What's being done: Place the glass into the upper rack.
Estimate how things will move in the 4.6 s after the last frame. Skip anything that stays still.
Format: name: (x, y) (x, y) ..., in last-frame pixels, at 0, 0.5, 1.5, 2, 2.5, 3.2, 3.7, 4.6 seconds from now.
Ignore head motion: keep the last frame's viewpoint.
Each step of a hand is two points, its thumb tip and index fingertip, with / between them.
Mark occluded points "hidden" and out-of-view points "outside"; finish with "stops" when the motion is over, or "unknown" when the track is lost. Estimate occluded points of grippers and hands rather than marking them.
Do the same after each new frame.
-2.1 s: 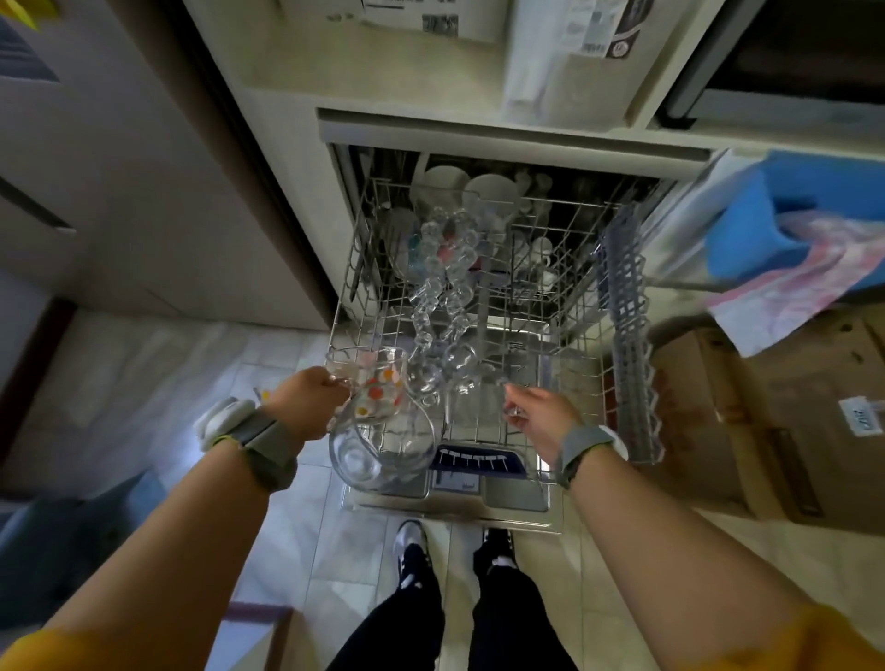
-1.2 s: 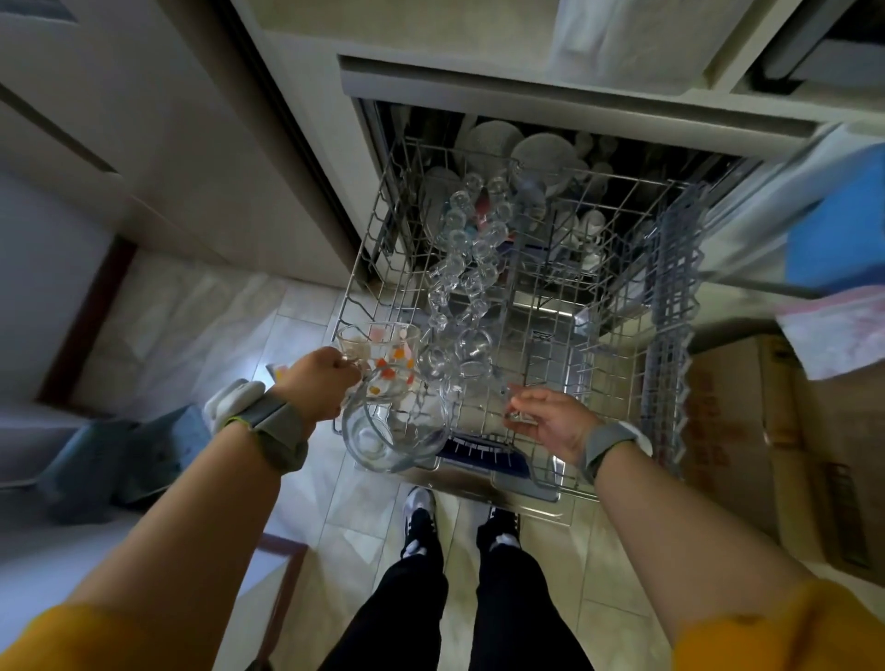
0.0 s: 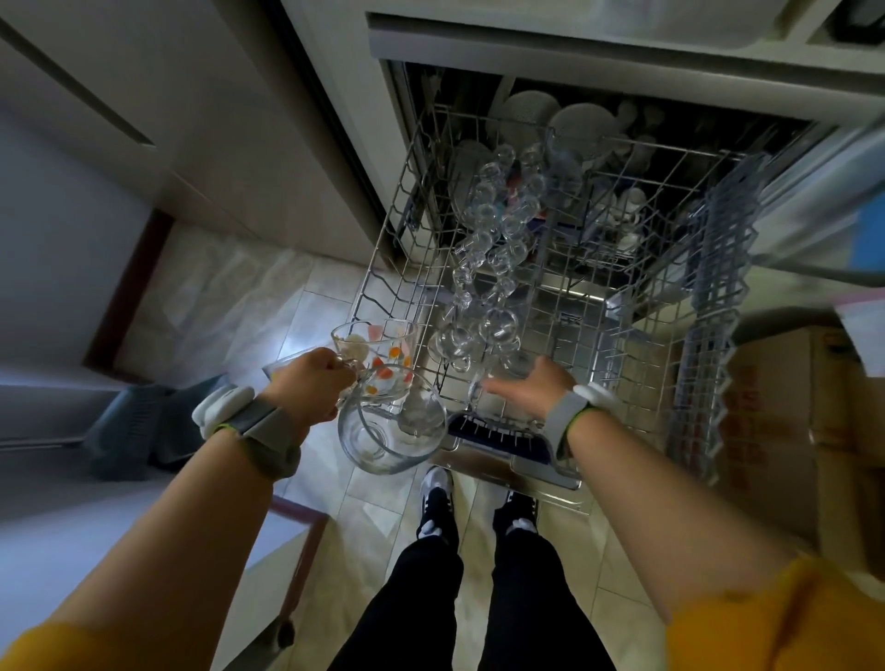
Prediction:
clear glass cup: (495, 392) (501, 372) (492, 380) (499, 382) stops
plain clear glass mug: (393, 425) (410, 417) (410, 412) (430, 414) (489, 370) (609, 358) (611, 236) (601, 165)
glass mug with fruit pattern: (379, 357) (397, 351) (392, 346) (420, 347) (476, 296) (579, 261) (541, 205) (563, 257)
left hand: (348, 366)/(350, 372) (365, 360)/(367, 366) (363, 355)/(365, 360) (389, 352)/(389, 358) (441, 311)/(444, 324) (548, 289)/(548, 295) (512, 224)/(516, 235) (530, 228)/(514, 254)
right hand: (480, 382)/(528, 364) (487, 402)/(516, 331) (496, 406)/(505, 337) (519, 420)/(520, 375) (528, 411)/(513, 363) (639, 334)/(620, 300) (561, 283)/(581, 234) (583, 187)/(619, 135)

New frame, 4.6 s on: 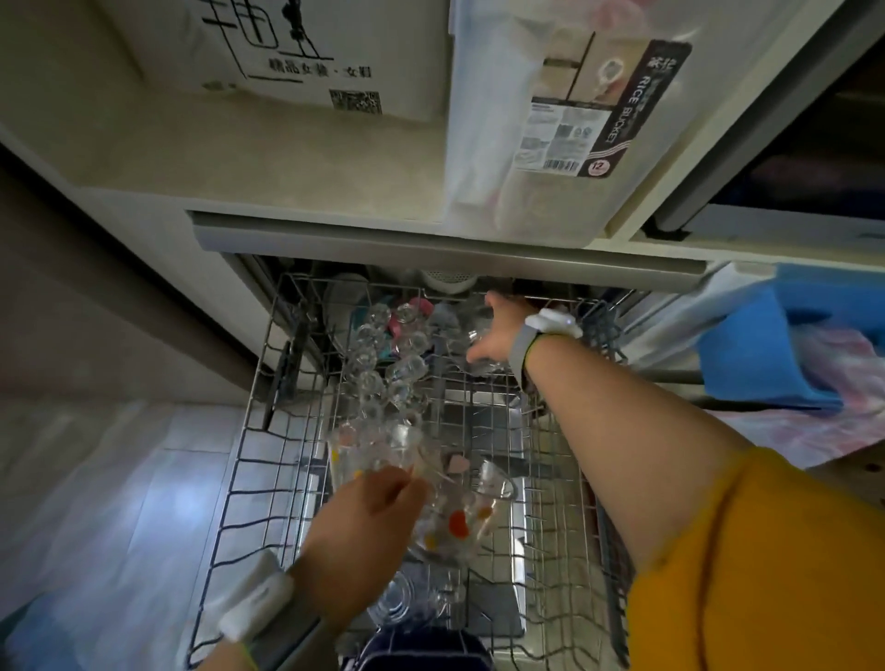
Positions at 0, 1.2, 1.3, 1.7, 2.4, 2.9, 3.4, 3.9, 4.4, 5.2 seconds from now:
plain clear glass mug: (477, 336) (497, 339) (494, 340) (486, 347) (485, 352) (498, 352) stops
glass mug with fruit pattern: (463, 508) (535, 491) (536, 489) (538, 478) (532, 472) (540, 416) (526, 423) (506, 393) (490, 411) (483, 416)
glass mug with fruit pattern: (380, 454) (456, 442) (459, 441) (463, 431) (459, 431) (487, 468) (518, 509) (500, 479) (499, 504) (493, 515)
left hand: (418, 469)/(405, 516) (503, 454)/(492, 500) (506, 451)/(499, 494) (510, 437)/(506, 476) (506, 431)/(500, 470) (503, 432)/(516, 445) (497, 430)/(511, 445) (522, 468)/(521, 480) (526, 488)/(537, 520) (521, 498)/(532, 531)
right hand: (464, 357)/(486, 296) (481, 350)/(504, 300) (477, 359)/(496, 303) (477, 368)/(493, 313) (479, 338)/(507, 309) (526, 450)/(557, 382) (513, 477)/(540, 380) (509, 374)/(530, 360) (479, 399)/(506, 368) (497, 425)/(472, 382)

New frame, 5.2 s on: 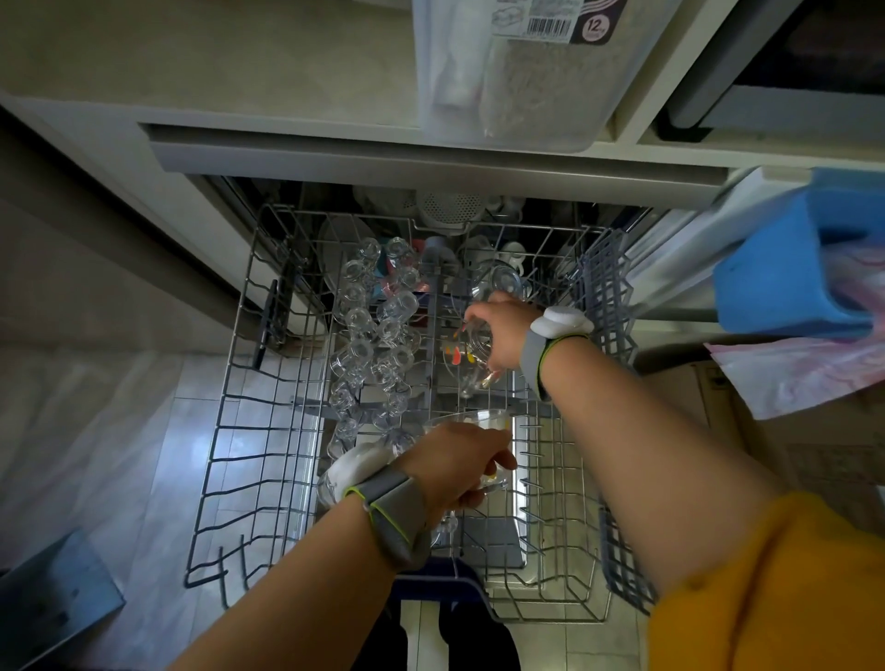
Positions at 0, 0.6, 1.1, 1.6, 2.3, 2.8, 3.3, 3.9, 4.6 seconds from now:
glass mug with fruit pattern: (477, 445) (476, 462) (479, 450) (474, 443) (498, 441) (496, 404) (491, 411) (477, 408) (464, 417)
left hand: (508, 429)/(517, 461) (510, 442)/(519, 478) (514, 439)/(520, 474) (508, 434)/(515, 468) (455, 437)/(439, 458) (451, 446)/(456, 445) (456, 450)/(461, 449) (458, 448)/(465, 448) (455, 463)/(460, 463)
right hand: (492, 362)/(467, 319) (507, 349)/(459, 318) (509, 337)/(463, 329) (508, 342)/(457, 328) (486, 426)/(510, 397) (485, 427)/(512, 364) (505, 438)/(486, 378) (498, 424)/(470, 375) (490, 439)/(461, 384)

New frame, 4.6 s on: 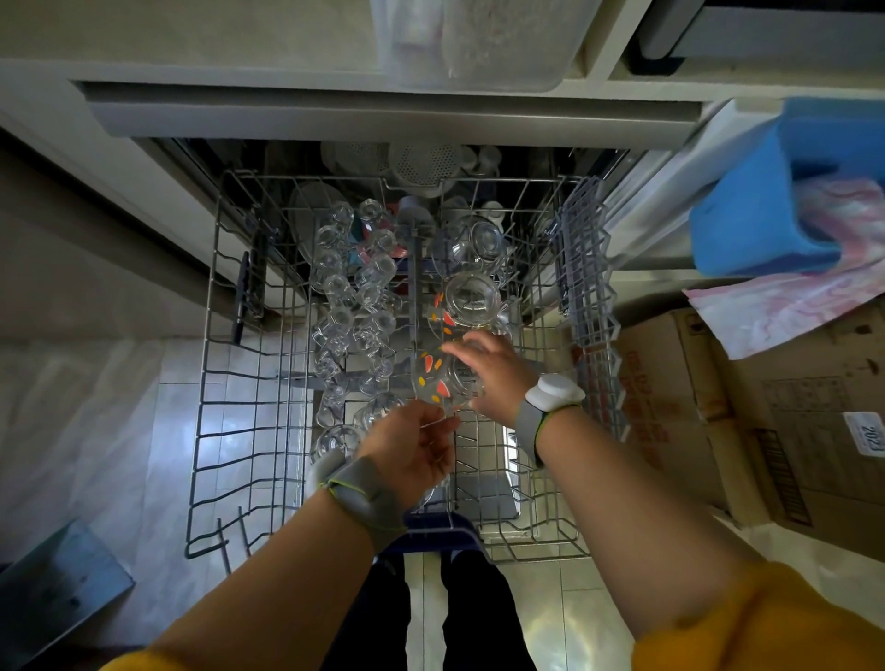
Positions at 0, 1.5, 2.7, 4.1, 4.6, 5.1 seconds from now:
glass mug with fruit pattern: (451, 376) (459, 380) (473, 373) stops
left hand: (443, 419)/(448, 418) (455, 417)/(460, 416) (461, 420)/(465, 421) (466, 421)/(472, 424) (474, 401)/(480, 401) (489, 409)/(498, 415)
right hand: (477, 395)/(446, 344) (502, 396)/(458, 355) (516, 380)/(476, 327) (518, 367)/(505, 332) (517, 393)/(522, 392) (510, 411)/(526, 400)

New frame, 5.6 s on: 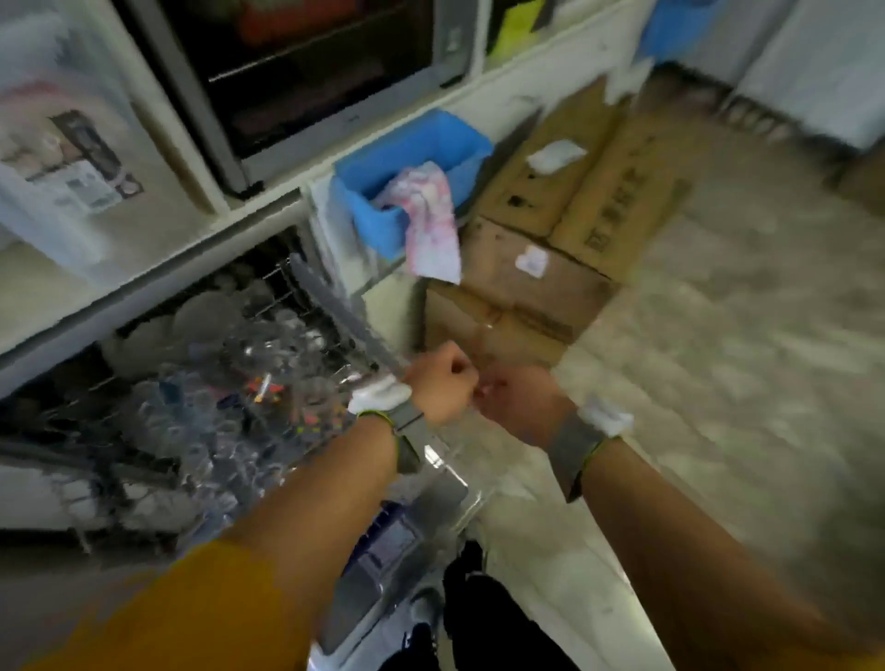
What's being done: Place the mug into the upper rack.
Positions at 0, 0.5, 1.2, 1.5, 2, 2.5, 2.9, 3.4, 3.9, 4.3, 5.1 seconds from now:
left hand: (466, 368)/(468, 371) outside unknown
right hand: (461, 397)/(463, 391) outside unknown

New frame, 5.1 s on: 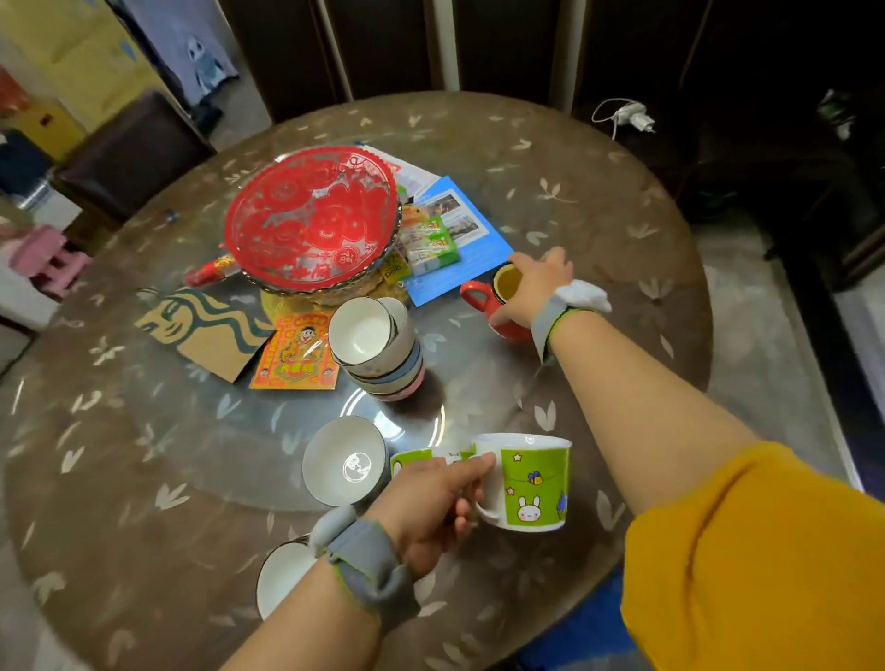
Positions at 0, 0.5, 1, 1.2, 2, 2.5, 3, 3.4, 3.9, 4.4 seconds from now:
green rabbit mug: (422, 466) (595, 503) hidden hidden hidden hidden hidden hidden hidden hidden
green rabbit mug: (523, 481) (734, 585) hidden hidden hidden hidden hidden hidden hidden hidden
red mug with yellow inside: (510, 302) outside hidden hidden hidden hidden hidden hidden hidden hidden
left hand: (494, 456)/(478, 478) (717, 571)/(721, 604) unknown
right hand: (485, 314)/(510, 263) (861, 550)/outside unknown

